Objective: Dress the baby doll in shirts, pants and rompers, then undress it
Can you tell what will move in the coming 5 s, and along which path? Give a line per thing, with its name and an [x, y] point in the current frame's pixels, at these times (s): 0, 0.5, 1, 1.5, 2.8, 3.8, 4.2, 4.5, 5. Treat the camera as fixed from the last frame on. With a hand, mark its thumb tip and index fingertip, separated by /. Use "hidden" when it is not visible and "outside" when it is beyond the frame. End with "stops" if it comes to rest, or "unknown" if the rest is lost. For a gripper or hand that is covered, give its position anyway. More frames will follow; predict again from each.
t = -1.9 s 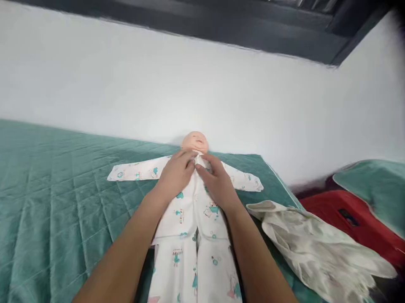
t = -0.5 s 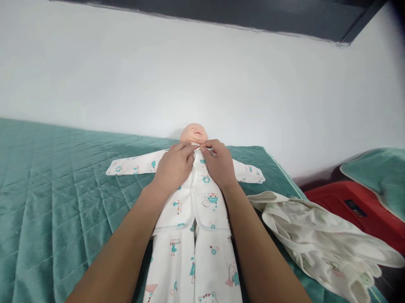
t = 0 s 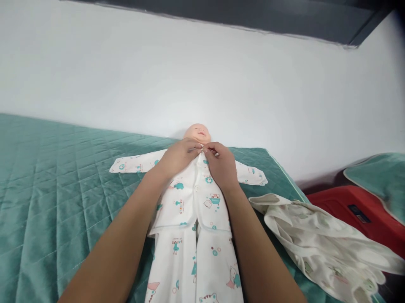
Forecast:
white baby shirt with teal print: [194, 190] [194, 191] [193, 191] [193, 193] [195, 197] [155, 189] [153, 180] [151, 185] [156, 191]
left hand: [200, 149]/[205, 149] [202, 147]/[198, 152] [198, 150]/[199, 149] [197, 163]/[201, 167] [198, 183]/[197, 182] [162, 155]/[161, 152] [151, 153]/[155, 153] [151, 153]/[153, 155] [143, 155]/[152, 149]
right hand: [207, 149]/[202, 150] [206, 149]/[206, 148] [205, 150]/[202, 149] [200, 158]/[201, 158] [201, 174]/[202, 179] [232, 165]/[232, 157] [238, 167]/[228, 158] [181, 153]/[176, 145] [165, 159]/[160, 155]

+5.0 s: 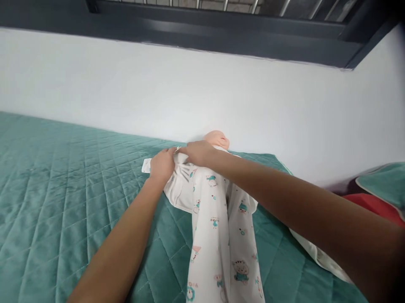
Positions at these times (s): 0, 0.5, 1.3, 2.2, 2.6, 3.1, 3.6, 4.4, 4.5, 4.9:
baby doll: [215, 145] [223, 145] [212, 153] [207, 153] [207, 149] [203, 142] [203, 145] [212, 150] stops
white baby shirt with teal print: [179, 187] [181, 189] [248, 182] [253, 189] [252, 186] [247, 184] [247, 187] [258, 173] stops
white baby pants with teal print: [223, 231] [223, 231] [223, 231] [223, 231] [223, 231] [223, 231] [223, 231] [215, 224] [215, 220] [214, 224]
left hand: [170, 155]/[176, 151] [167, 162]/[165, 151] [178, 162]/[178, 152] [242, 177]/[246, 169] [239, 170]/[241, 165] [235, 163]/[238, 158] [234, 164]/[237, 158] [208, 158]/[201, 150] [211, 153]/[205, 146] [211, 156]/[208, 157]
right hand: [188, 159]/[183, 156] [192, 157]/[188, 153] [257, 170]/[247, 162] [257, 168]/[251, 168] [264, 169]/[258, 168] [265, 167]/[260, 165] [261, 167]/[256, 164] [223, 167]/[221, 156] [223, 164]/[223, 153] [215, 166]/[221, 156]

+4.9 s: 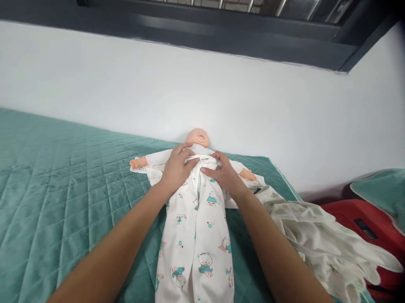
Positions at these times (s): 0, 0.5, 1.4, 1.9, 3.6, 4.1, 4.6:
baby doll: [198, 151] [198, 151] [198, 151] [198, 151] [198, 182] [129, 155] [75, 158]
white baby pants with teal print: [196, 229] [194, 243] [191, 239] [188, 255] [138, 252] stops
left hand: [198, 157]/[196, 158] [185, 176]/[179, 182] [164, 220]/[172, 215] outside/[179, 253] [195, 181]/[197, 189] [103, 144]/[119, 156] [53, 147]/[57, 145]
right hand: [203, 168]/[210, 158] [213, 186]/[222, 194] [208, 224]/[214, 216] outside/[206, 248] [201, 140]/[216, 139] [139, 119]/[154, 121] [133, 131]/[150, 139]

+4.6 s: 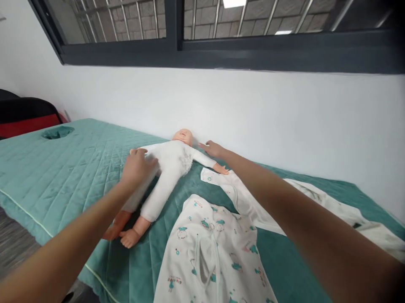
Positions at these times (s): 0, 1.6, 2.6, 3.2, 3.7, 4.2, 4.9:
white baby shirt with teal print: [244, 200] outside hidden hidden hidden hidden hidden
white baby pants with teal print: [212, 252] outside hidden hidden hidden hidden hidden
cream baby shirt with faint print: [335, 209] [335, 209] [335, 209] [335, 209] [358, 257] [266, 227] [242, 215]
left hand: [160, 158]/[156, 155] outside unknown

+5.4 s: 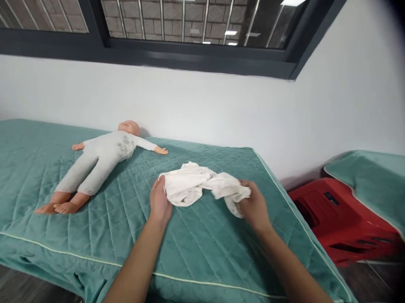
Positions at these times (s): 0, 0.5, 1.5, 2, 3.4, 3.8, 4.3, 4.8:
cream baby shirt with faint print: [185, 184] [188, 186] [170, 205] [178, 168] [174, 188] [193, 197] [187, 187] [188, 178]
cream baby pants with faint print: [230, 190] [323, 201] [278, 215] stops
left hand: [167, 174]/[170, 174] [165, 173]/[171, 173] [203, 128]/[206, 130] [130, 145]/[141, 141] [133, 159]/[133, 159] [151, 153]/[144, 154] [183, 175]/[182, 171] [180, 164]/[177, 154]
right hand: [237, 193]/[238, 187] [302, 205]/[310, 195] [195, 148]/[189, 143] [249, 140]/[229, 132] [248, 163]/[235, 156] [252, 162]/[246, 157] [203, 178]/[203, 175] [202, 166]/[211, 156]

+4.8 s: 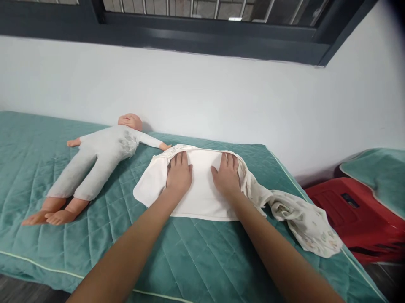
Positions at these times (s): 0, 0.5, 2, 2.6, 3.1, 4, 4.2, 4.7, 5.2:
cream baby shirt with faint print: [202, 183] [202, 175] [208, 178] [201, 177] [208, 175] [208, 174] [208, 174] [208, 175] [204, 176]
left hand: [189, 165]/[185, 153] [189, 157]/[186, 150] [193, 185]/[195, 178] [150, 174]/[150, 174] [155, 170]/[154, 161] [180, 189]/[182, 180] [177, 197]/[184, 188] [190, 200]/[194, 189] [146, 183]/[143, 180]
right hand: [214, 167]/[223, 155] [211, 159]/[219, 152] [229, 197]/[230, 202] [187, 166]/[187, 164] [187, 156]/[189, 153] [199, 159]/[195, 153] [197, 156]/[197, 153] [200, 159]/[200, 153] [185, 152]/[182, 149]

